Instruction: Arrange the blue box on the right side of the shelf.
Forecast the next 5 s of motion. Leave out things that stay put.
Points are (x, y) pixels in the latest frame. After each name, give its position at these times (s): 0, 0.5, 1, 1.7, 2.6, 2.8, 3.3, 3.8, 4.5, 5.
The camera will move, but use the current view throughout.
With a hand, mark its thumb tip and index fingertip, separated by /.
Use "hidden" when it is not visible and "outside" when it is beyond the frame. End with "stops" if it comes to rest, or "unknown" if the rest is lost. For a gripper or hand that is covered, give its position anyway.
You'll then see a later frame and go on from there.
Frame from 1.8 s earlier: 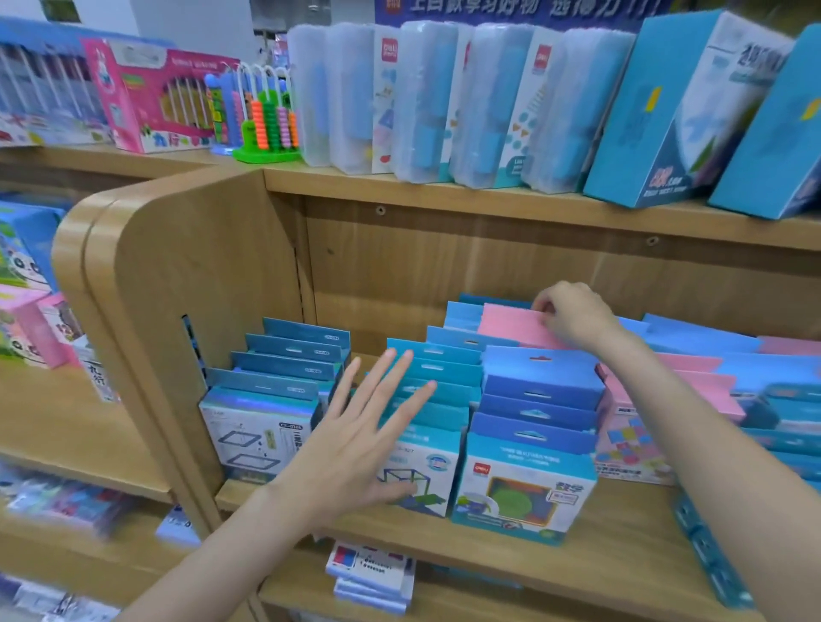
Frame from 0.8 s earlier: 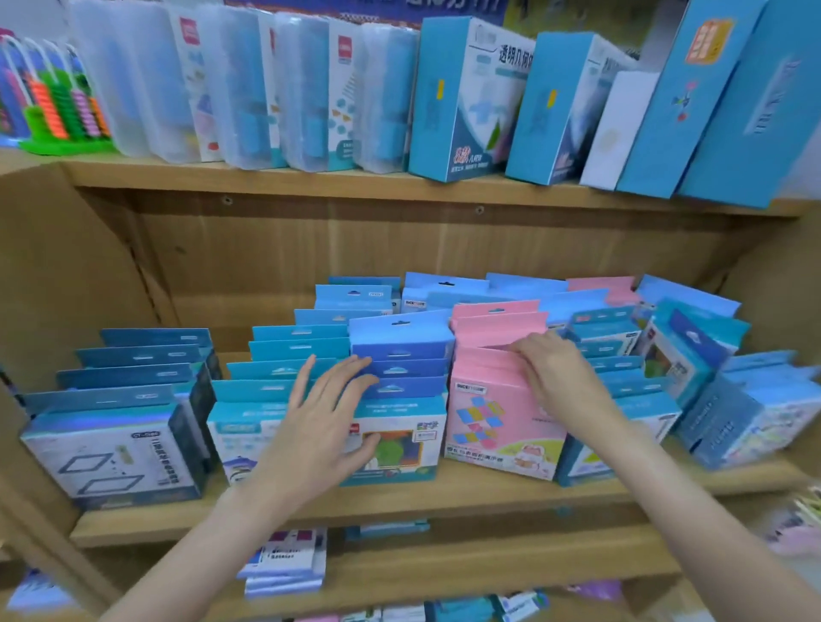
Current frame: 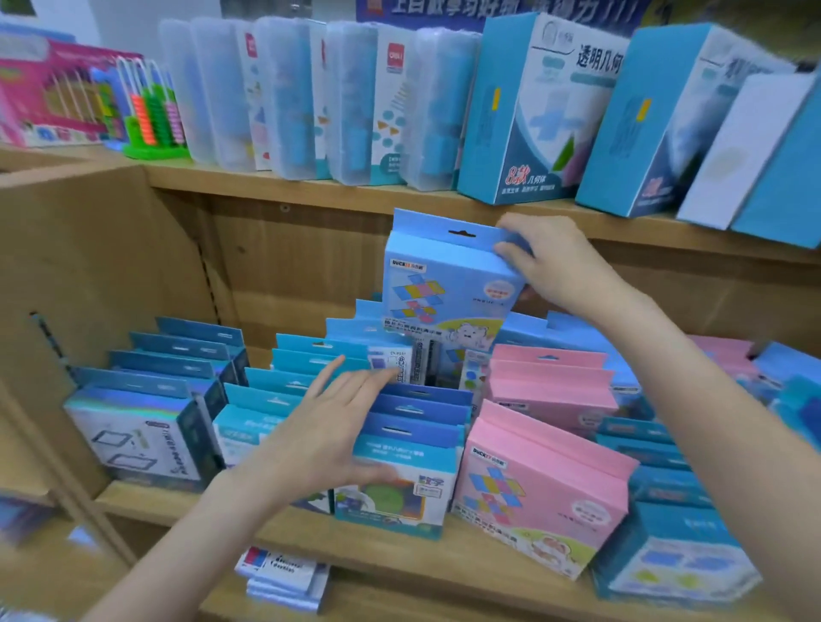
blue cube-net box: (449, 285) (698, 258) outside outside outside outside outside outside outside outside
teal geometry box: hidden (698, 418) (698, 418) (698, 418) (698, 418) (698, 418) (697, 403) (665, 407) stops
blue cube-net box: (646, 371) (646, 371) (646, 371) (646, 371) (646, 371) (646, 371) (646, 371) (666, 375) (726, 389) (722, 399)
left hand: (414, 475)/(401, 368) (429, 473)/(421, 388) (597, 516)/(609, 451) (787, 554)/(731, 487) (766, 572)/(706, 458) (760, 579)/(708, 454) (673, 550)/(635, 465) (675, 565)/(630, 450) (632, 554)/(628, 464) (702, 562)/(677, 465)
right hand: (497, 241)/(507, 248) outside outside outside outside outside/(801, 381) (730, 359)/(720, 359) (713, 361)/(691, 356) (790, 375)/(773, 368) outside

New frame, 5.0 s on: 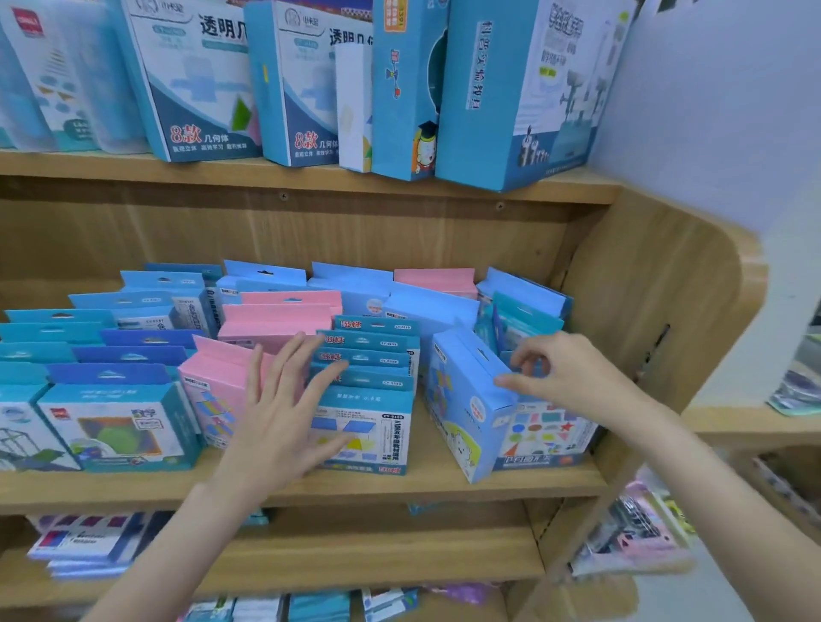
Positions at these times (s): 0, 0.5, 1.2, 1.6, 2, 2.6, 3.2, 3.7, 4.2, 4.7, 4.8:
blue cube-net box: (468, 403) (461, 419) (471, 423) stops
teal math kit box with green circle: (489, 327) (489, 327) (500, 331) (546, 258) (555, 271) (180, 370) (100, 442) (112, 428) (118, 426) stops
blue box with colorful shapes: (126, 309) (126, 309) (126, 309) (126, 309) (126, 309) (126, 309) (126, 309) (126, 309) (126, 309) (136, 308) (144, 303)
left hand: (356, 428)/(340, 361) (411, 446)/(402, 356) (439, 428)/(450, 351) (439, 431)/(449, 353) (447, 416)/(448, 379) (32, 468)/(25, 421) (20, 454)/(36, 394) (59, 444)/(32, 391) (77, 345)/(92, 315) (49, 315)/(75, 314) (42, 313)/(72, 318)
right hand: (493, 378)/(510, 373) (503, 377)/(494, 363) (512, 313)/(527, 321) (607, 208)/(598, 207) (626, 208)/(613, 207) (160, 294)/(170, 293) (131, 387)/(116, 380) (126, 449)/(114, 367) (247, 264)/(248, 259) (161, 294)/(175, 293) (171, 274)/(179, 277)

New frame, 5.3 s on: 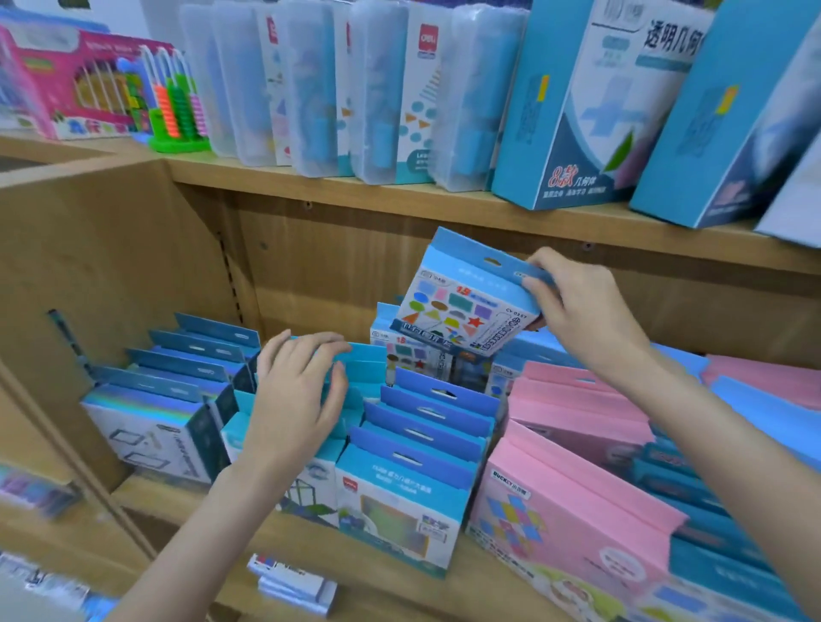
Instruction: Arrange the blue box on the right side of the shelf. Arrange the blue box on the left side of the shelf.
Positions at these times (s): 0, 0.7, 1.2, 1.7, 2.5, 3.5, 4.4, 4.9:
blue box with colorful shapes: (468, 295) (661, 368) outside outside outside outside stops
blue cube-net box: (526, 333) (526, 333) (526, 333) (526, 333) (526, 333) (526, 333) (505, 320) (748, 297)
left hand: (338, 356)/(346, 350) (313, 456)/(322, 411) (490, 546)/(479, 464) outside outside outside (436, 417)/(435, 405) (506, 416)/(509, 394)
right hand: (521, 275)/(521, 275) (805, 363)/(785, 361) outside outside outside outside (579, 302)/(561, 293) outside

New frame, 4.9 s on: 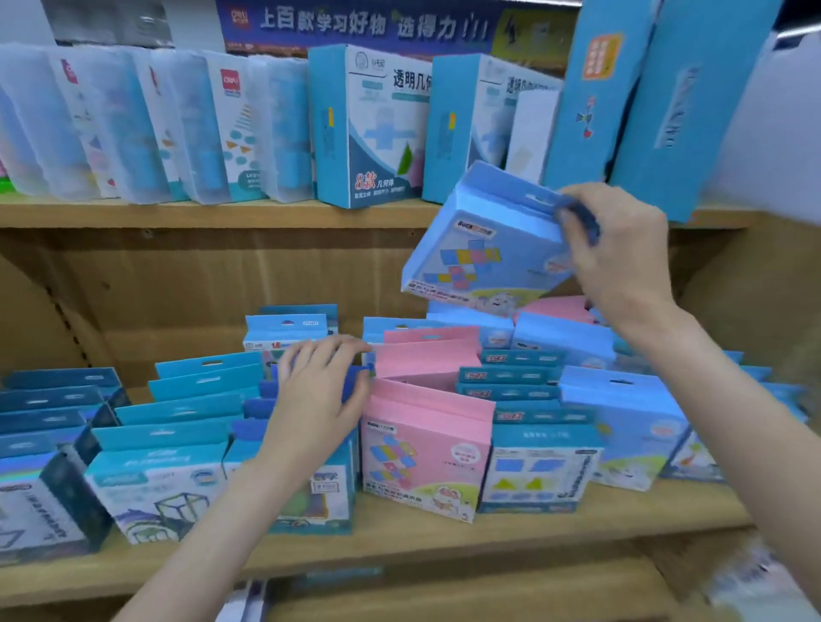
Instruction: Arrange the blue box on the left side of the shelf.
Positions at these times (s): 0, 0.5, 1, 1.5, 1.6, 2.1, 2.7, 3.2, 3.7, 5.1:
blue cube-net box: (494, 246) (630, 256) (648, 331) (611, 334) (593, 353) (592, 364) stops
blue box with colorful shapes: (285, 333) (285, 333) (285, 333) (285, 333) (285, 333) (285, 333) (285, 347) (454, 234) outside (757, 449)
left hand: (362, 370)/(366, 356) (539, 397)/(521, 370) (577, 443)/(553, 383) (565, 449)/(546, 386) (563, 446)/(543, 380) (487, 379)/(465, 371) (267, 390)/(269, 390) (310, 356)/(321, 344) (596, 382)/(588, 366) (676, 408)/(629, 378)
right hand: (565, 211)/(559, 202) (707, 217)/(696, 207) (709, 303)/(696, 302) (648, 303)/(633, 303) (629, 336)/(614, 332) (541, 329)/(530, 329) (314, 316)/(313, 317) (512, 209)/(515, 209) outside (679, 331)/(682, 327)

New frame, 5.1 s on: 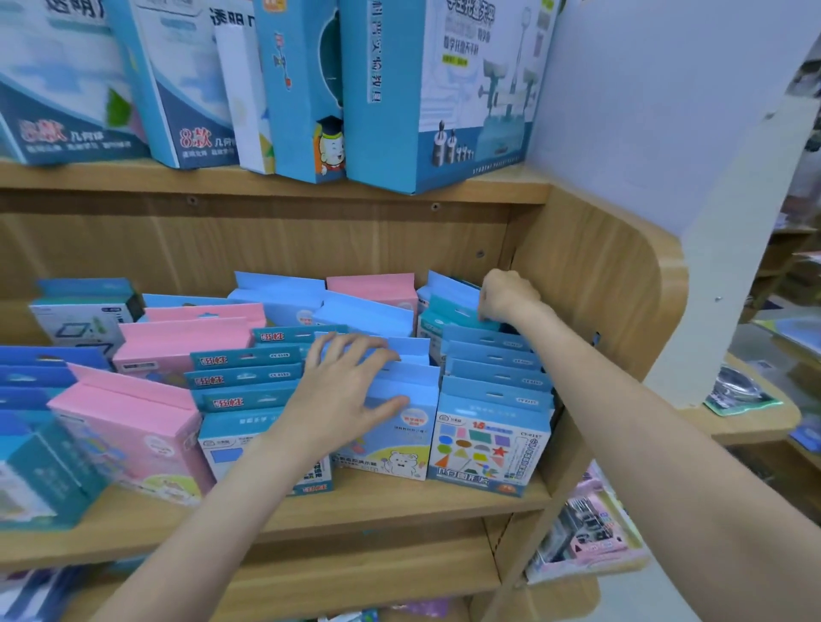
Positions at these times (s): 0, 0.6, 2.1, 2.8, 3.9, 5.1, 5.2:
teal box with cube frame picture: (455, 317) (449, 272) outside outside outside stops
dark blue box with parallelogram picture: (86, 314) (86, 314) (86, 314) (86, 314) (83, 309) outside outside
left hand: (409, 396)/(393, 363) (404, 396)/(394, 358) outside outside outside outside outside
right hand: (484, 313)/(487, 309) (489, 245)/(489, 233) outside outside (79, 319)/(89, 301) outside outside

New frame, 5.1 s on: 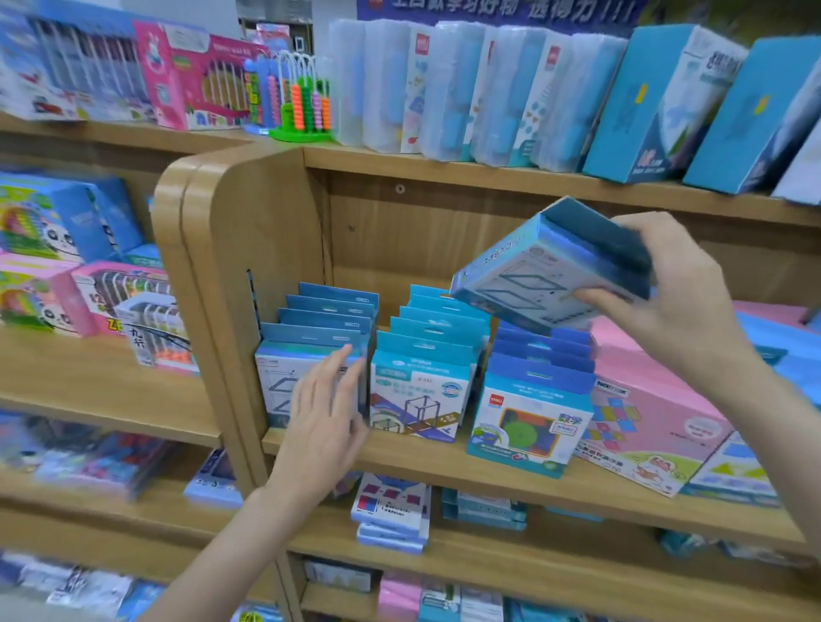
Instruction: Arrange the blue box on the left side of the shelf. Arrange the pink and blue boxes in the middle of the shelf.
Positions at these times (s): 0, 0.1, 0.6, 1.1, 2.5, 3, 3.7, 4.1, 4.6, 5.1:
dark blue box with parallelogram picture: (549, 269) (505, 272) (307, 396) (317, 396) (317, 396) (317, 396) hidden hidden hidden hidden
blue box with colorful shapes: (586, 307) (586, 307) (586, 307) (586, 307) (635, 248) outside outside outside outside outside
left hand: (358, 422)/(361, 362) (319, 427)/(311, 368) (294, 470)/(296, 424) (278, 440)/(283, 406) (554, 332)/(543, 327) (703, 413)/(707, 372) outside outside outside outside
right hand: (569, 291)/(595, 232) (524, 295)/(551, 222) (327, 406)/(318, 316) (346, 398)/(355, 309) (674, 231)/(674, 215) outside outside outside outside outside

